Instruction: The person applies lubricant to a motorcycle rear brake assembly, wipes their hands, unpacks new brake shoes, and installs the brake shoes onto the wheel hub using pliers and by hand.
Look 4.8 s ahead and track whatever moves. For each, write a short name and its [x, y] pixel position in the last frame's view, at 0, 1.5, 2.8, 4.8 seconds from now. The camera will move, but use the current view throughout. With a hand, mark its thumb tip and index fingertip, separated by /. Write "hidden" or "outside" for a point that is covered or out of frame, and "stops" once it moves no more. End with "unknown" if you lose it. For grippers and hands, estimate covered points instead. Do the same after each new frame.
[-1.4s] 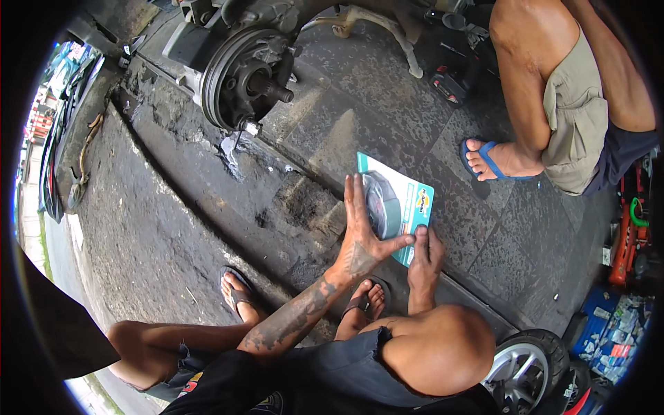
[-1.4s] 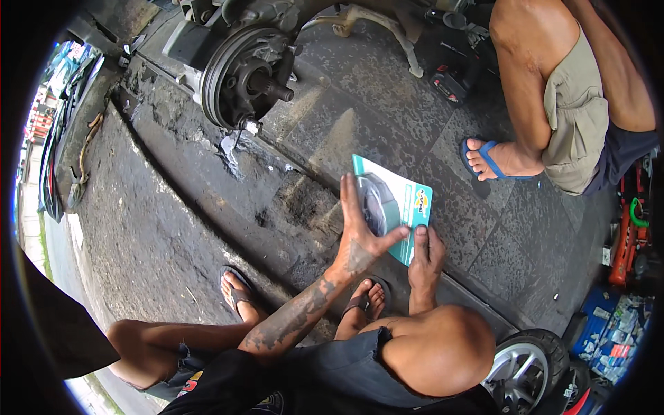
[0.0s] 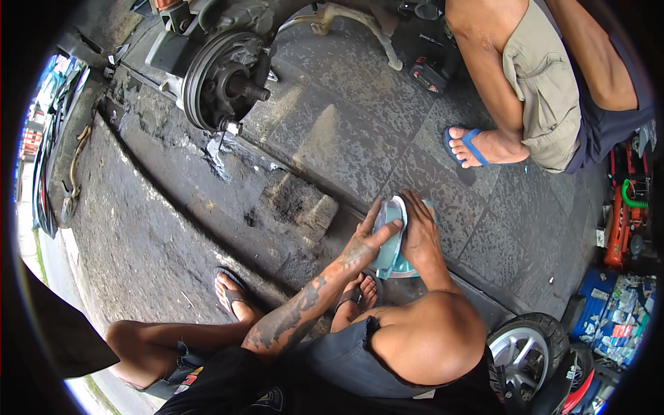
pair of green-lined brake shoes: [389, 234] [353, 213] [317, 147] [251, 97]
teal and white card blister package: [403, 241] [405, 206] [381, 219] [381, 219]
left hand: [397, 224]/[379, 202] [325, 188]/[356, 193] [305, 116]/[301, 119] [250, 77]/[240, 76]
right hand: [408, 223]/[406, 193] [349, 247]/[354, 235] [329, 85]/[330, 93] [270, 78]/[268, 77]

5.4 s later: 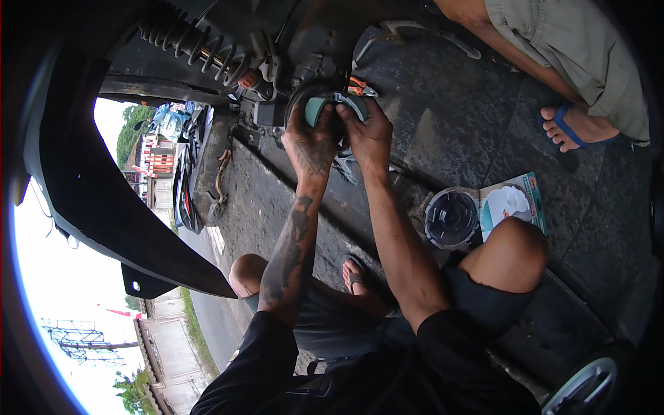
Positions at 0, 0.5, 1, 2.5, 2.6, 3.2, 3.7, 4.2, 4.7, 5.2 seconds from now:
right hand: [342, 106]/[351, 103] [339, 107]/[352, 104] [338, 100]/[349, 100] [344, 99]/[362, 92] [343, 98]/[359, 93] [350, 100]/[362, 94] [347, 98]/[350, 101] [340, 99]/[339, 101] [337, 99]/[338, 98] [336, 103]/[333, 91]

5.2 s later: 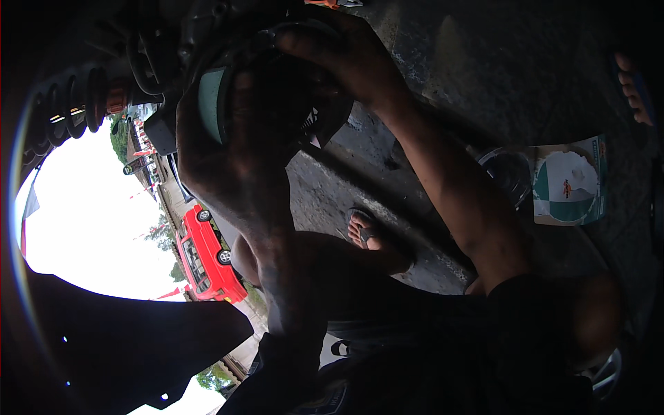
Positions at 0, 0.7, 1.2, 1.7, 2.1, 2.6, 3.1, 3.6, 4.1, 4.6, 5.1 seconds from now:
pair of green-lined brake shoes: [272, 91] [283, 97] [275, 95] [278, 97] [266, 89] [277, 89] [269, 89] [273, 92] [271, 93] [278, 84] [285, 84]
left hand: [245, 73]/[221, 69] [259, 106]/[205, 86] [250, 115]/[200, 100] [253, 108]/[213, 87] [244, 110]/[205, 89] [260, 102]/[219, 79] [256, 107]/[211, 78] [244, 105]/[215, 64] [242, 92]/[213, 57] [256, 60]/[239, 41] [256, 63]/[238, 45]
right hand: [277, 54]/[274, 28] [280, 50]/[281, 34] [281, 50]/[283, 35] [270, 55]/[270, 32] [264, 53]/[269, 29] [282, 48]/[302, 34] [285, 45]/[302, 20] [280, 52]/[278, 30] [282, 49]/[282, 24] [277, 54]/[271, 33] [278, 47]/[265, 29]

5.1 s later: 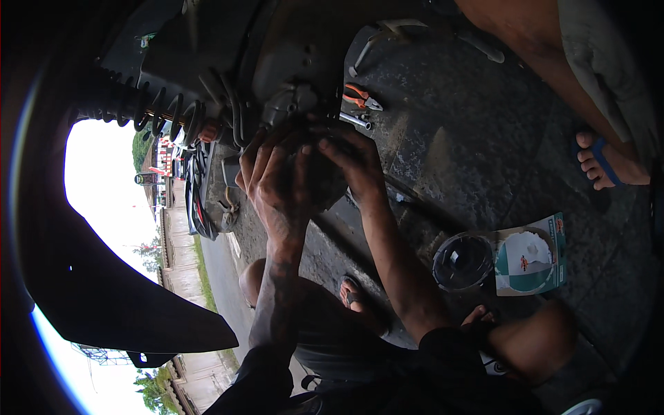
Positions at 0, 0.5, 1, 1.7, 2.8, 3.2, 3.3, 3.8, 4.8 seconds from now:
orange-handled pliers: [362, 99] [362, 99] [362, 99] [358, 98] [452, 167] [415, 156] [379, 173] [355, 170] [387, 153]
left hand: [307, 149]/[298, 133] [305, 148]/[299, 133] [323, 151]/[303, 128] [324, 152]/[311, 136] [326, 143]/[307, 125] [326, 145]/[299, 125] [328, 144]/[299, 123] [325, 149]/[294, 122] [328, 147]/[292, 122]
right hand: [320, 141]/[314, 125] [322, 138]/[316, 125] [336, 137]/[322, 122] [367, 108]/[367, 93] [457, 185]/[466, 154] [408, 169]/[410, 158] [383, 178]/[386, 161] [359, 178]/[376, 169] [376, 159]/[391, 159]

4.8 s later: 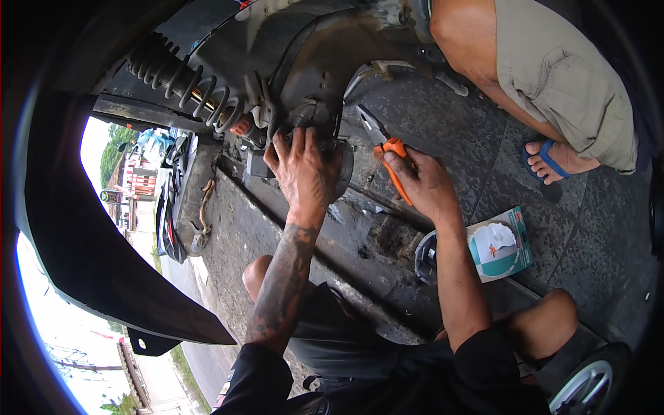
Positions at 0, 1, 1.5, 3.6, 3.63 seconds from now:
pair of green-lined brake shoes: [332, 168] [339, 167] [344, 173] [299, 190] [293, 195]
orange-handled pliers: [391, 151] [362, 170] [361, 180] [427, 169] [427, 169]
left hand: [337, 152]/[311, 129] [312, 147]/[299, 130] [312, 151]/[299, 131] [322, 217]/[331, 211] [323, 217]/[334, 212]
right hand: [383, 156]/[387, 162] [360, 169]/[358, 183] [362, 182]/[359, 191] [323, 155]/[355, 113] [317, 160]/[352, 112]

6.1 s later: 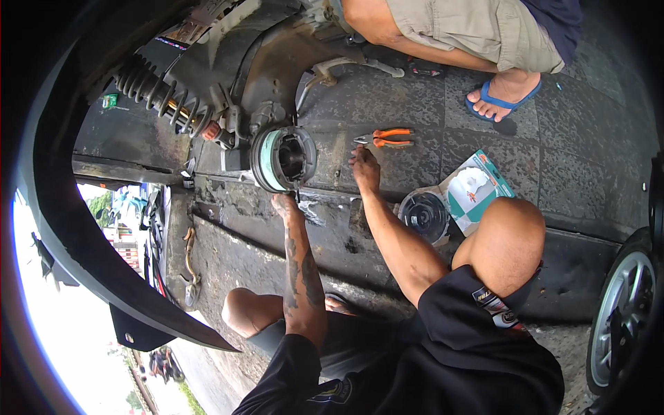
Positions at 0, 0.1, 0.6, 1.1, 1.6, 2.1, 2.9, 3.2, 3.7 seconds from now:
left hand: [295, 182]/[301, 178] [302, 180]/[308, 180] [305, 184]/[305, 183] [297, 178]/[301, 179] [275, 184]/[287, 177] [269, 186]/[283, 175] [267, 200]/[283, 186] stops
right hand: [376, 142]/[369, 149] [385, 143]/[378, 150] [386, 139]/[377, 146] [383, 136]/[373, 143] [385, 137]/[373, 146] [399, 134]/[385, 140] [400, 133]/[387, 140] [407, 133]/[392, 140] [398, 134]/[385, 142]

